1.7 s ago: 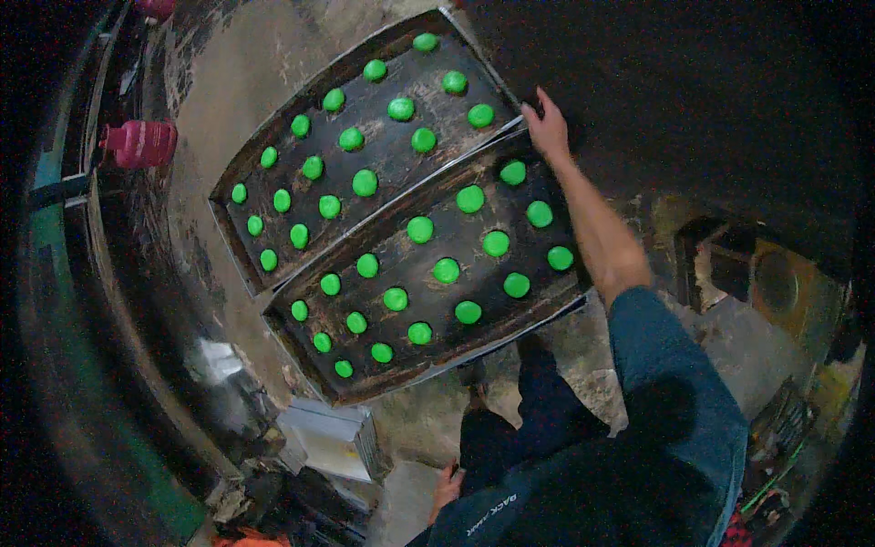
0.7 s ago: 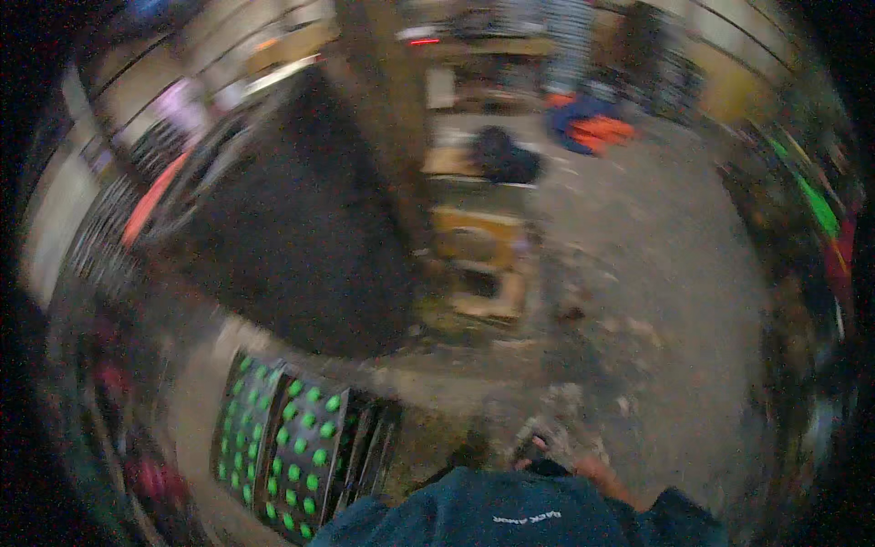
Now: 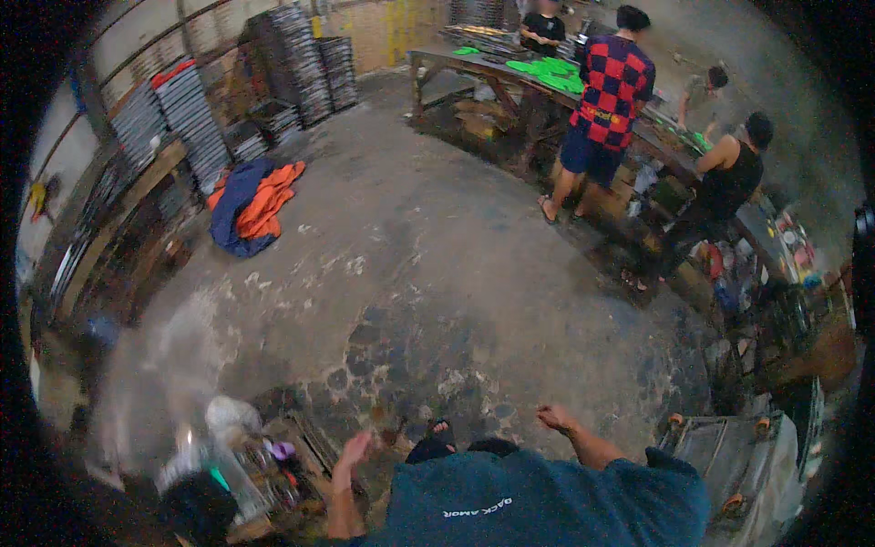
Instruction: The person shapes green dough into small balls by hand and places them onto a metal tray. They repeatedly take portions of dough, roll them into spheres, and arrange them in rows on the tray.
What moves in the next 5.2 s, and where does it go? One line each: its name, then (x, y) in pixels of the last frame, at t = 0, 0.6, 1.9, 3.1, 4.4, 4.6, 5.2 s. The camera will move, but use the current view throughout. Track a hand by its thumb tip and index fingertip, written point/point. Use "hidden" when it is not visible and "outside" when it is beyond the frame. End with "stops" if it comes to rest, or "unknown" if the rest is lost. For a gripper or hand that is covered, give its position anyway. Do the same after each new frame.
green dough piece: hidden hidden hidden (462, 32) (457, 45) (450, 39) (443, 26)
brown filling ball: hidden hidden hidden hidden (469, 53) (452, 46) hidden
left hand: (374, 436)/(373, 433) (384, 300)/(380, 304) (410, 84)/(413, 87) (462, 38)/(465, 40) (455, 50)/(458, 53) (450, 44)/(454, 47) (444, 32)/(448, 33)
right hand: (536, 416)/(538, 415) (489, 293)/(493, 293) (467, 75)/(470, 77) (464, 38)/(467, 39) (474, 51)/(477, 52) (455, 45)/(458, 46) (447, 34)/(448, 31)

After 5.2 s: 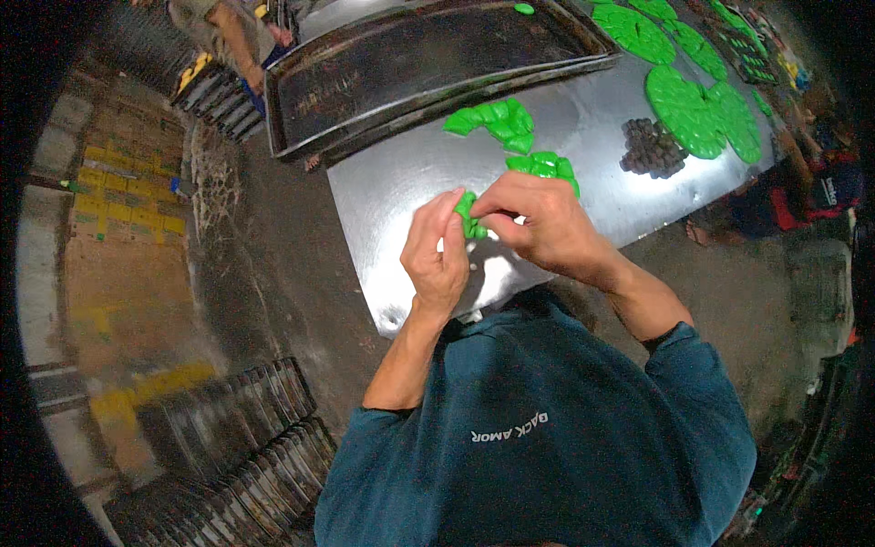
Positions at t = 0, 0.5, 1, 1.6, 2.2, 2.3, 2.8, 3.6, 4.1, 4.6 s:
green dough piece: (469, 215) (432, 207) (448, 271) (528, 141) (574, 65) (575, 34) (563, 50) stops
green dough piece: hidden hidden hidden hidden (529, 173) (530, 175) (441, 166) (468, 211) (498, 187) (443, 206)
left hand: (453, 212)/(457, 191) (398, 188)/(443, 183) (435, 255)/(458, 254) (364, 311)/(371, 302) (524, 182)/(512, 173) (527, 183)/(516, 176) (433, 167)/(436, 164) (459, 209)/(464, 207) (485, 185)/(491, 184) (450, 204)/(448, 189)
right hand: (493, 213)/(479, 192) (457, 217)/(441, 199) (472, 280)/(459, 267) (454, 245)/(446, 213) (577, 76)/(576, 68) (579, 44)/(580, 40) (458, 166)/(454, 153) (578, 189)/(568, 169) (583, 140)/(584, 129) (464, 192)/(454, 181)

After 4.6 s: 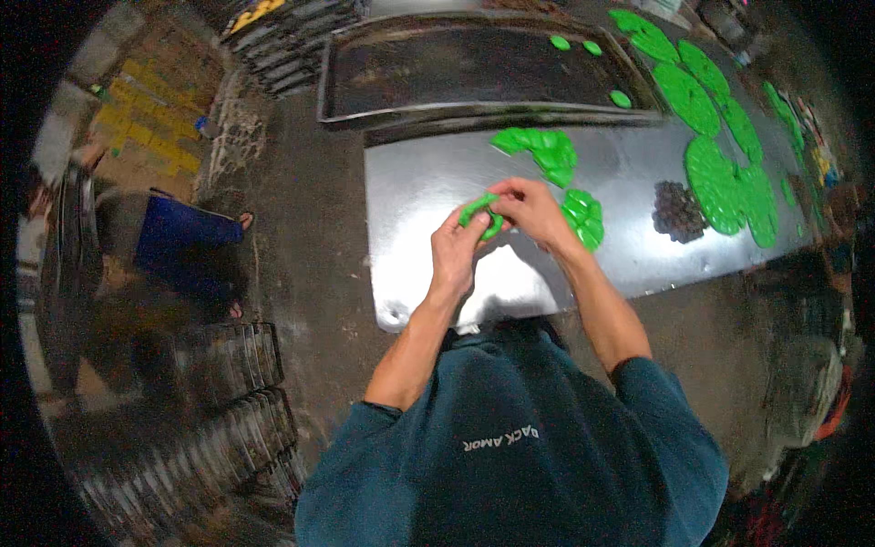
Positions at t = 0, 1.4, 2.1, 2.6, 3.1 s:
green dough piece: (480, 216) (475, 267) (568, 137) (615, 68) (586, 86)
green dough piece: hidden hidden hidden (553, 248) (470, 229)
left hand: (484, 216)/(485, 201) (458, 256)/(470, 257) (403, 286)/(408, 281) (559, 254)/(550, 254) (459, 228)/(461, 222)
right hand: (499, 208)/(492, 196) (498, 283)/(488, 273) (484, 269)/(482, 237) (613, 84)/(615, 77) (492, 198)/(487, 191)

